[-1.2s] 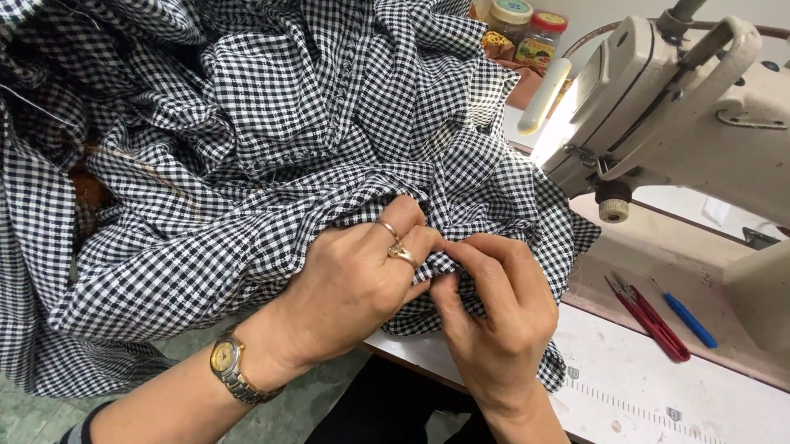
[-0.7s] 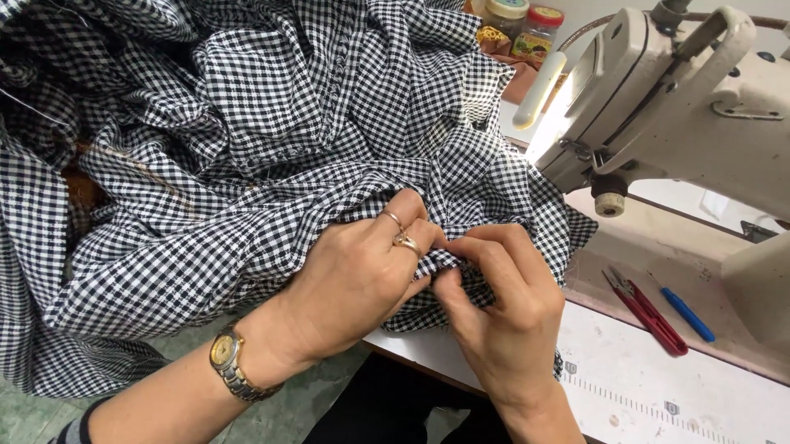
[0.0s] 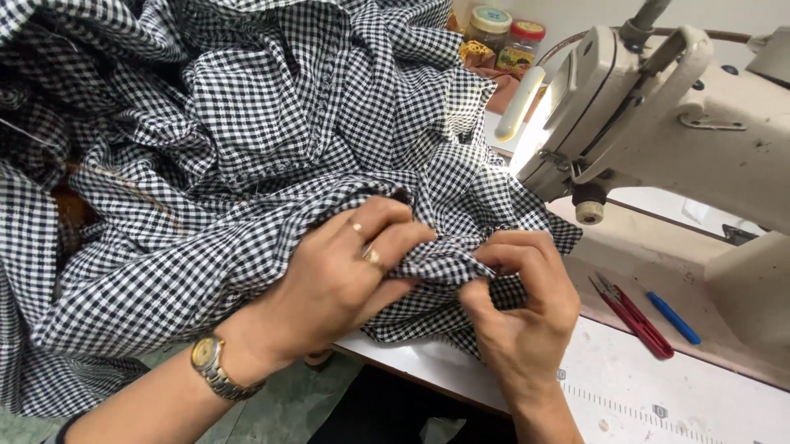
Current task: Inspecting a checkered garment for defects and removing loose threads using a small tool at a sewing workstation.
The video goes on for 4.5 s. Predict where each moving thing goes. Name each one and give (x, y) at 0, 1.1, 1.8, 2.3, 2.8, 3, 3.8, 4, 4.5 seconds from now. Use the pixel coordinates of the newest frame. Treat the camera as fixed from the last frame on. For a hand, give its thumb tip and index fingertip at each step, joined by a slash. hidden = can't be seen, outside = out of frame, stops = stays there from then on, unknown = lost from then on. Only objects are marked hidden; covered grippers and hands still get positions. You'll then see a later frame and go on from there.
left hand: (413, 273)/(428, 238) (437, 221)/(426, 220) (454, 286)/(457, 222) (451, 250)/(453, 246) (434, 271)/(443, 260) (444, 291)/(457, 254) (474, 283)/(468, 268) (477, 272)/(447, 278) (459, 288)/(460, 269)
right hand: (481, 273)/(478, 264) (512, 276)/(514, 266) (506, 276)/(509, 266) (493, 279)/(498, 267) (499, 276)/(502, 266) (501, 271)/(503, 264) (503, 271)/(506, 262) stops

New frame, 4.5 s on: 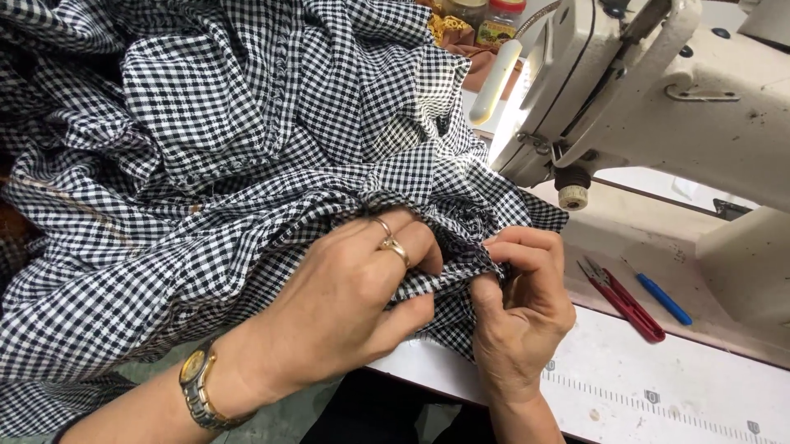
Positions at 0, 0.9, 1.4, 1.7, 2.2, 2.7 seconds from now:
black-and-white checkered shirt: (251, 186) (252, 193) (248, 201) stops
left hand: (428, 291)/(427, 271) (409, 313)/(421, 261) (400, 300)/(399, 295) (403, 294)/(388, 299) (395, 284)/(409, 282) (414, 270)/(388, 291)
right hand: (480, 266)/(485, 253) (450, 288)/(461, 262) (426, 305)/(440, 271) (419, 305)/(431, 273) (420, 294)/(425, 271) (409, 312)/(413, 284)

